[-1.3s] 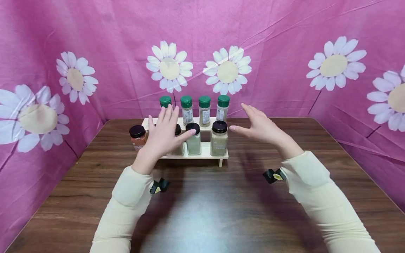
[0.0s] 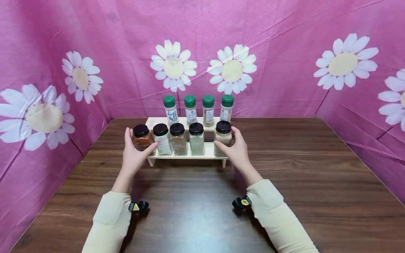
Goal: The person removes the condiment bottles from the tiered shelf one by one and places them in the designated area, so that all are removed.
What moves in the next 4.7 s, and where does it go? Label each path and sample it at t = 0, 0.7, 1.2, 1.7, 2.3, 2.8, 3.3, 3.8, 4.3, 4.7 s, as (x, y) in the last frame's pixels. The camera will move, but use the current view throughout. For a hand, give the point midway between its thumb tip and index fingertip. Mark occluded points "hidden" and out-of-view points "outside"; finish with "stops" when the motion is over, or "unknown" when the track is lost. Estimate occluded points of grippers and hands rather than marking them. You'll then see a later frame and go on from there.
black-lidded jar of beige spice: (223, 139) (223, 139) (223, 139) (223, 139) (223, 139) (223, 139) (237, 142) (249, 142) (248, 134) (243, 129)
left hand: (143, 136) (153, 147) (155, 150) stops
right hand: (226, 135) (226, 137) (226, 137) (226, 137) (226, 138) (226, 138) (240, 140) (252, 140) (252, 132) (247, 126)

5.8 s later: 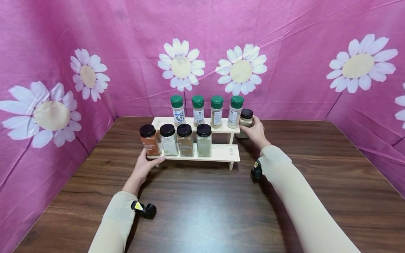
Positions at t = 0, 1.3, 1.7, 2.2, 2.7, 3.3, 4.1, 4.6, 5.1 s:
right hand: (248, 120) (250, 120) (251, 120) (253, 124) (254, 131) (245, 141) (215, 142) (207, 142) (206, 140)

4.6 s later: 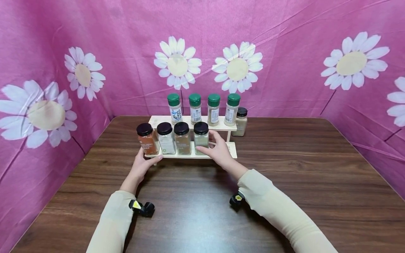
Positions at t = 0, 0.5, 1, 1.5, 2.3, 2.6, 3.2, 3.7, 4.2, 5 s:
black-lidded jar of pale green spice: (201, 138) (201, 139) (202, 139) (202, 139) (215, 141) (223, 144) (244, 145) (258, 144) (265, 138) (262, 128)
right hand: (204, 140) (203, 138) (203, 138) (203, 138) (216, 142) (225, 143) (247, 147) (261, 145) (268, 138) (265, 127)

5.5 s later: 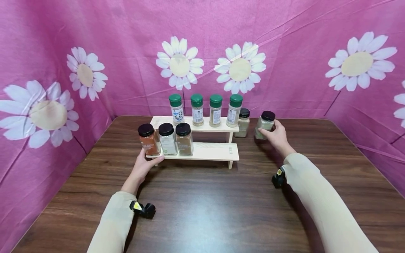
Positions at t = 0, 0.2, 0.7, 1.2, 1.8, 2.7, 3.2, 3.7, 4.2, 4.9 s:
right hand: (269, 125) (269, 125) (269, 125) (267, 125) (269, 122) (273, 126) (275, 132) (266, 138) (248, 143) (220, 144)

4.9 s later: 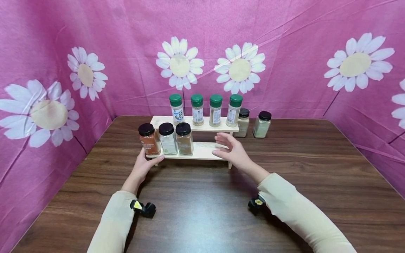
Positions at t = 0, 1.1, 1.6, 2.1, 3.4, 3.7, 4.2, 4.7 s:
black-lidded jar of brown spice: (185, 139) (185, 139) (185, 139) (184, 139) (186, 140) (187, 141) (203, 143) (221, 142)
right hand: (220, 143) (193, 141) (187, 140) (184, 140) (185, 141) (187, 141) (202, 143) (222, 143)

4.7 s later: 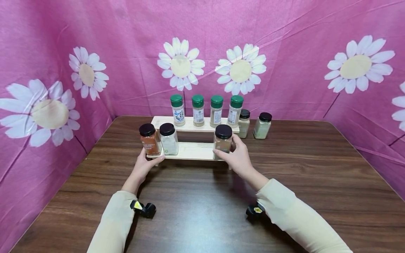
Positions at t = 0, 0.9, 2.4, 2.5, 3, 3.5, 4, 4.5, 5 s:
black-lidded jar of brown spice: (222, 143) (255, 140) (283, 131) (283, 130) stops
right hand: (222, 143) (257, 141) (285, 131) (285, 131) (286, 130) (287, 128) (289, 128) stops

